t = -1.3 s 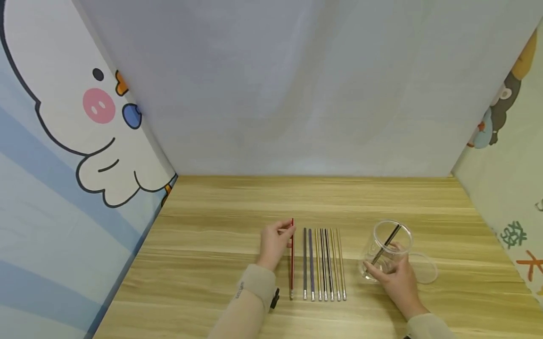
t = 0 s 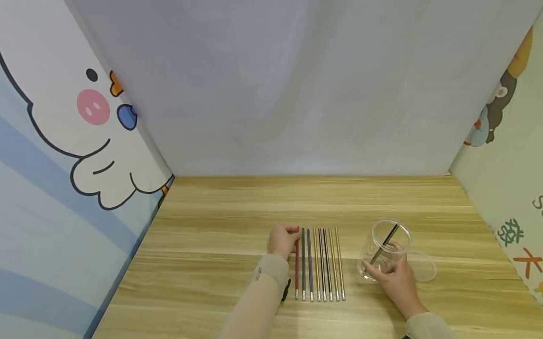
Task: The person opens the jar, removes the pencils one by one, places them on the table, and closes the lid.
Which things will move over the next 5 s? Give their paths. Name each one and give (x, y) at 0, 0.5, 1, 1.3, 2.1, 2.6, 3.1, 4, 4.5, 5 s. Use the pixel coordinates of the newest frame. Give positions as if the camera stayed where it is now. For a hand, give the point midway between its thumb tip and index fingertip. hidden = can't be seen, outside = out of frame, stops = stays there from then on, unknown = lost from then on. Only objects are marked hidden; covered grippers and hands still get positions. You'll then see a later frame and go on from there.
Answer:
left hand: (296, 228) (296, 229) (296, 230) (295, 230) (294, 229) (297, 216) (318, 203) (354, 206) (371, 214) (382, 218)

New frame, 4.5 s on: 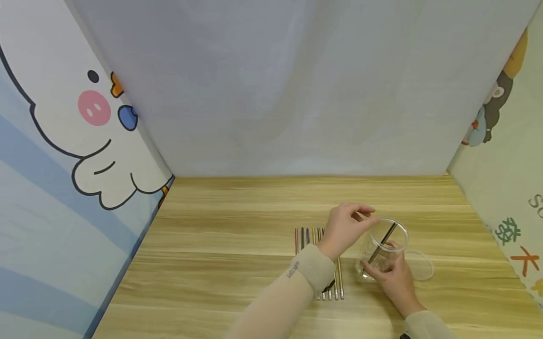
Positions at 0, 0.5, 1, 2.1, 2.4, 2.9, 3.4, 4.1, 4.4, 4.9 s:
black pencil: (382, 244) (382, 244) hidden (392, 228) (392, 229) (387, 218) (382, 213) (364, 205) (349, 200) (315, 201)
left hand: (369, 213) (380, 217) (385, 219) (385, 223) (385, 223) (381, 214) (376, 208) (348, 184) (330, 175) (300, 174)

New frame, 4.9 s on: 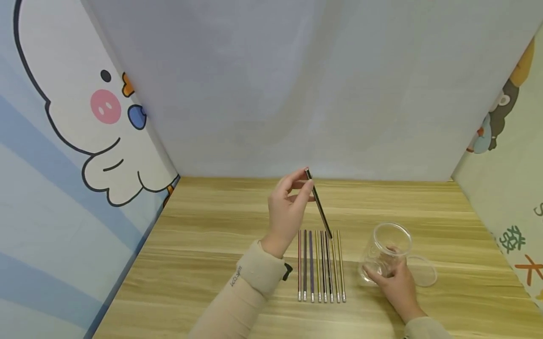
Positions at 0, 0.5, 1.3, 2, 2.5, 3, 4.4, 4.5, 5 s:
black pencil: (319, 203) (298, 224) (288, 257) (292, 263) (292, 265) (293, 265) hidden hidden (294, 264)
left hand: (306, 176) (293, 190) (285, 219) (291, 226) (292, 230) (292, 231) (315, 223) (320, 223) (347, 235)
right hand: (366, 252) (367, 252) (367, 252) (367, 252) (366, 251) (366, 252) (377, 254) (379, 253) (391, 254)

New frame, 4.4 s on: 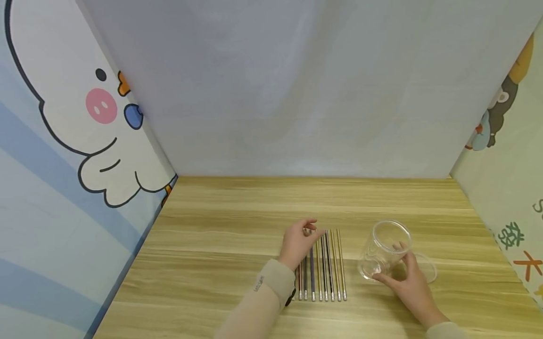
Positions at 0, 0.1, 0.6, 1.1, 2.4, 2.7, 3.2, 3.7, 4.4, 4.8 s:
clear plastic jar lid: (422, 267) (422, 267) (422, 267) (422, 267) (420, 263) (423, 258) (427, 245) (425, 234) (395, 238) (393, 238)
left hand: (315, 222) (320, 222) (347, 233) (369, 242) (378, 245) stops
right hand: (377, 252) (379, 252) (391, 252) (402, 252) (405, 252) (404, 249) (406, 235) (404, 225) (378, 233) (375, 234)

